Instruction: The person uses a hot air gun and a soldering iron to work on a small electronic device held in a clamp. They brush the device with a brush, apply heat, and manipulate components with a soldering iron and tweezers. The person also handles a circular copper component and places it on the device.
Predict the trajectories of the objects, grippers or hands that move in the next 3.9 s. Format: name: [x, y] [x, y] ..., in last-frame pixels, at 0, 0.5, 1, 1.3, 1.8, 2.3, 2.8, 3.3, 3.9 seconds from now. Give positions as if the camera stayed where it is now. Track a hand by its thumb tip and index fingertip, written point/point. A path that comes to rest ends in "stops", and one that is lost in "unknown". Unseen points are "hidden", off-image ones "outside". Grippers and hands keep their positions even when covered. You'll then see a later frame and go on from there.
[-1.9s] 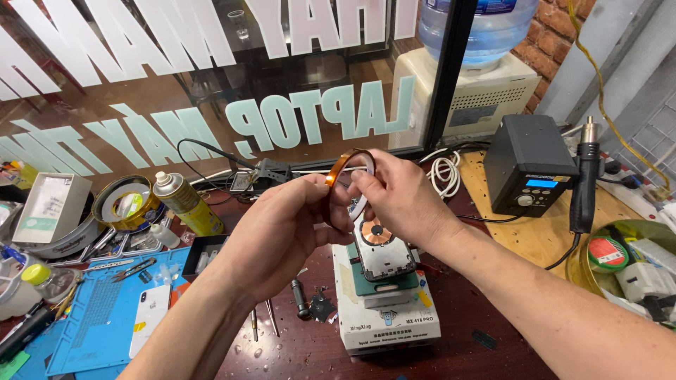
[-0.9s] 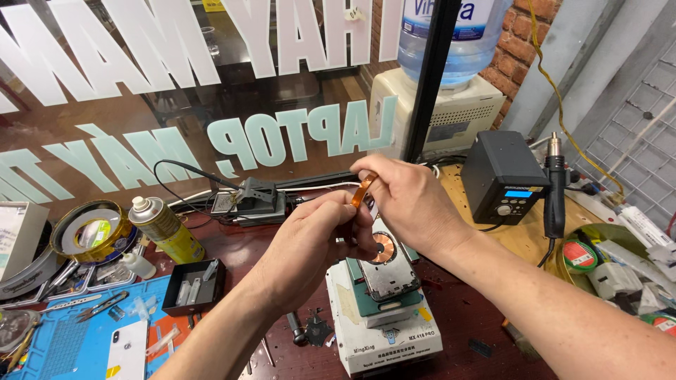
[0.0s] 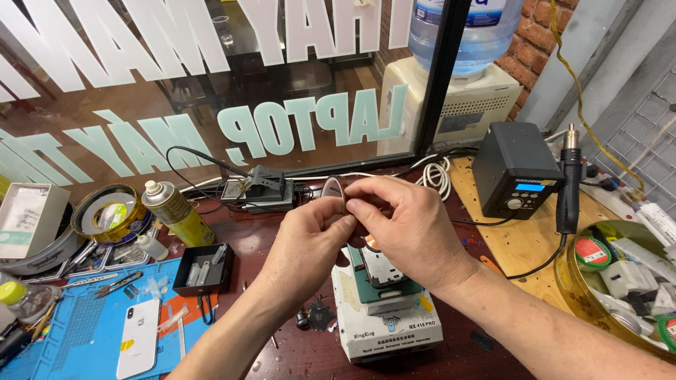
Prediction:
roll of amber tape: [334, 207] [332, 212] [334, 216] [332, 217] [330, 214] [335, 216] [343, 195] [315, 257] [314, 254]
left hand: [354, 217]/[364, 218] [359, 222]/[365, 225] [363, 227]/[368, 228] [359, 235]/[362, 234] [357, 230]/[354, 235] [359, 228]/[362, 234] [365, 195]/[352, 207] [347, 239]/[335, 251] [355, 238]/[344, 244]
right hand: [353, 204]/[347, 192] [353, 211]/[350, 206] [361, 211]/[358, 210] [364, 214]/[359, 211] [364, 209]/[371, 209] [366, 207]/[359, 202] [371, 182]/[373, 188] [394, 213]/[399, 217] [390, 219]/[403, 208]

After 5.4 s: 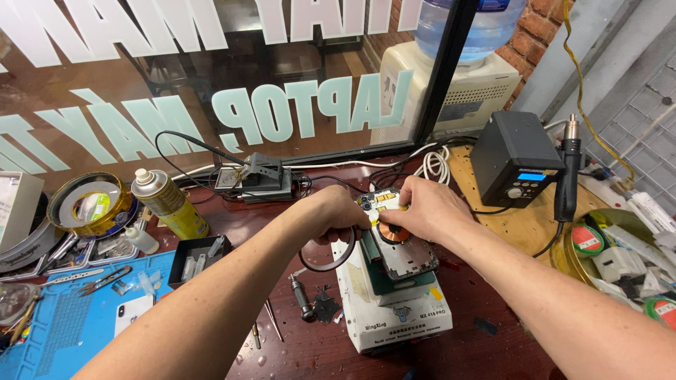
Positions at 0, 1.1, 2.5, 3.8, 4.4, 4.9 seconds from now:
roll of amber tape: [326, 246] [334, 251] [358, 259] [323, 258] [322, 252] [323, 247]
small metal snips: [106, 281] [106, 281] [133, 286] [407, 220] [393, 227] [384, 227]
left hand: [366, 226]/[353, 232] [347, 244]/[332, 223] [130, 297]/[126, 288] [350, 230]/[334, 236] [353, 229]/[337, 227] [351, 219]/[344, 223]
right hand: [384, 216]/[407, 208] [354, 215]/[375, 200] [227, 277]/[237, 278] [391, 226]/[390, 217] [386, 240]/[384, 227] [380, 238]/[386, 225]

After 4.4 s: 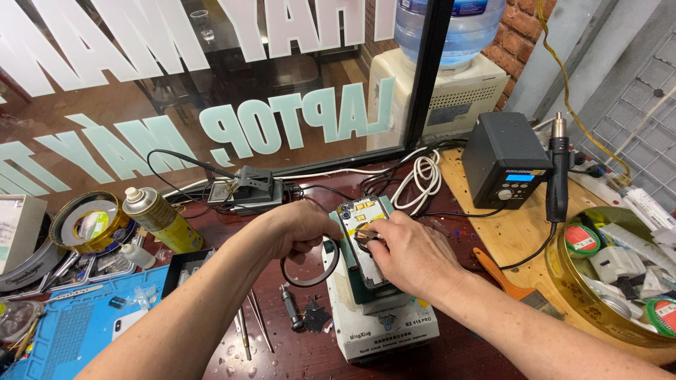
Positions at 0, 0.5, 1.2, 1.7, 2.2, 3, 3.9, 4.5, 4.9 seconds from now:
roll of amber tape: [309, 261] [312, 256] [312, 263] [321, 265] [327, 268] [334, 272] [333, 278] [334, 285] [331, 277]
small metal snips: [364, 234] [357, 235] [357, 228] [371, 224] [397, 219] [403, 224] [385, 210] [350, 216] [355, 217]
left hand: [340, 236]/[324, 235] [339, 227]/[332, 231] [341, 231]/[329, 233] [347, 230]/[342, 236] [354, 238]/[356, 241] [361, 238]/[363, 241] [361, 245]/[359, 254] [362, 246]/[355, 257] [361, 245]/[354, 246]
right hand: [372, 246]/[370, 233] [366, 244]/[373, 232] [368, 236]/[374, 231] [373, 241]/[391, 236] [382, 224]/[384, 226] [391, 193]/[386, 217] [371, 237]/[371, 224] [365, 232]/[360, 223] [361, 245]/[370, 229]

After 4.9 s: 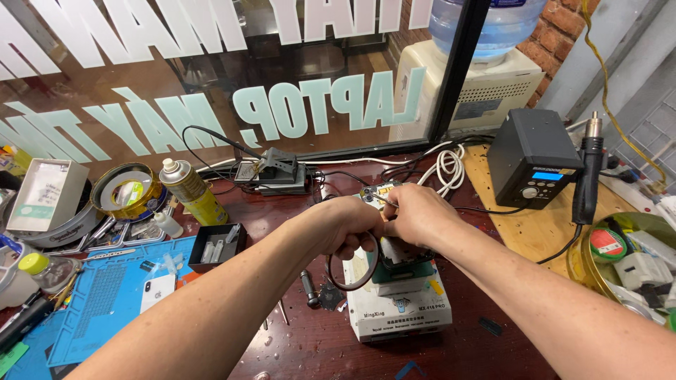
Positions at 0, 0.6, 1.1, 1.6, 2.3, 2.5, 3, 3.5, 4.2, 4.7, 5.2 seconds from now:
roll of amber tape: [352, 261] [352, 264] [352, 263] [349, 265] [351, 271] [365, 273] [402, 256] [399, 246] [400, 248] [399, 245] [389, 245]
small metal snips: [384, 201] [419, 225] [396, 239] [400, 238] [436, 200] [419, 202] [425, 202] [418, 198] [421, 214] [432, 223] [430, 218]
left hand: [383, 232]/[377, 233] [375, 231]/[371, 235] [374, 232]/[370, 235] [374, 236]/[371, 238] [377, 234]/[375, 238] [390, 237]/[388, 237] [402, 214]/[410, 226] [399, 211]/[401, 221] [400, 211]/[401, 219] [397, 211]/[400, 219] [390, 209]/[393, 218]
right hand: [383, 232]/[393, 217] [406, 233]/[404, 217] [400, 250]/[398, 229] [402, 250]/[394, 229] [417, 208]/[415, 213] [409, 214]/[405, 225] [415, 214]/[414, 222] [414, 209]/[422, 215] [423, 210]/[423, 198] [432, 231]/[423, 214] [425, 227]/[424, 210]

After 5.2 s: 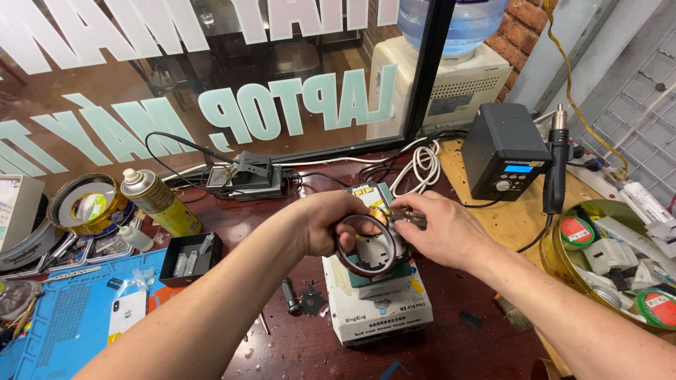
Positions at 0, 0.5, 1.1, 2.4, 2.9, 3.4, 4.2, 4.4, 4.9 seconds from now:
roll of amber tape: [365, 245] [307, 255] [304, 251] hidden hidden hidden [313, 249] [301, 248] [324, 244]
small metal snips: [404, 215] [391, 194] hidden hidden hidden hidden [332, 201] [314, 204] [348, 215]
left hand: [365, 209]/[368, 217] [319, 215]/[327, 220] [332, 215]/[337, 210] [352, 238]/[327, 207] [368, 261]/[319, 210] [354, 266]/[319, 216] [325, 195]/[321, 214] [310, 201]/[312, 214] [345, 199]/[350, 210]
right hand: [399, 224]/[398, 208] [372, 205]/[394, 198] [377, 202]/[394, 190] [390, 242]/[398, 200] [404, 241]/[395, 206] [394, 247]/[387, 210] [321, 219]/[319, 187] [315, 225]/[314, 202] [413, 244]/[411, 243]

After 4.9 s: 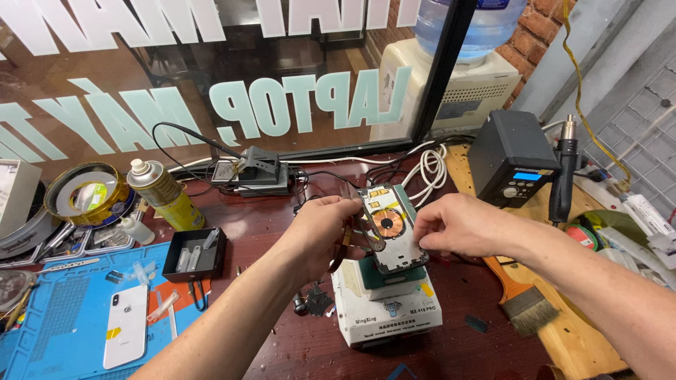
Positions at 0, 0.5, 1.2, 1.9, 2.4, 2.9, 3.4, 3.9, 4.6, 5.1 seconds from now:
roll of amber tape: [342, 245] [356, 252] [361, 244] [337, 244] [259, 239] [272, 255] [255, 247] stops
small metal snips: [361, 216] [374, 219] [366, 218] [340, 211] [268, 222] [268, 236] hidden hidden hidden hidden
left hand: [358, 200]/[363, 211] [378, 214]/[371, 225] [365, 210]/[364, 219] [341, 202]/[339, 212] [271, 219]/[270, 216] [274, 240]/[275, 239] [327, 200]/[330, 203] [355, 207]/[350, 196] [340, 201]/[342, 200] [330, 233]/[329, 239]
right hand: [424, 247]/[421, 246] [425, 253]/[424, 258] [405, 247]/[390, 227] [397, 198]/[396, 187] [326, 214]/[326, 202] [412, 196]/[411, 195] [426, 203]/[425, 196] [380, 192]/[375, 188] [364, 190]/[362, 191] [383, 196]/[377, 200]

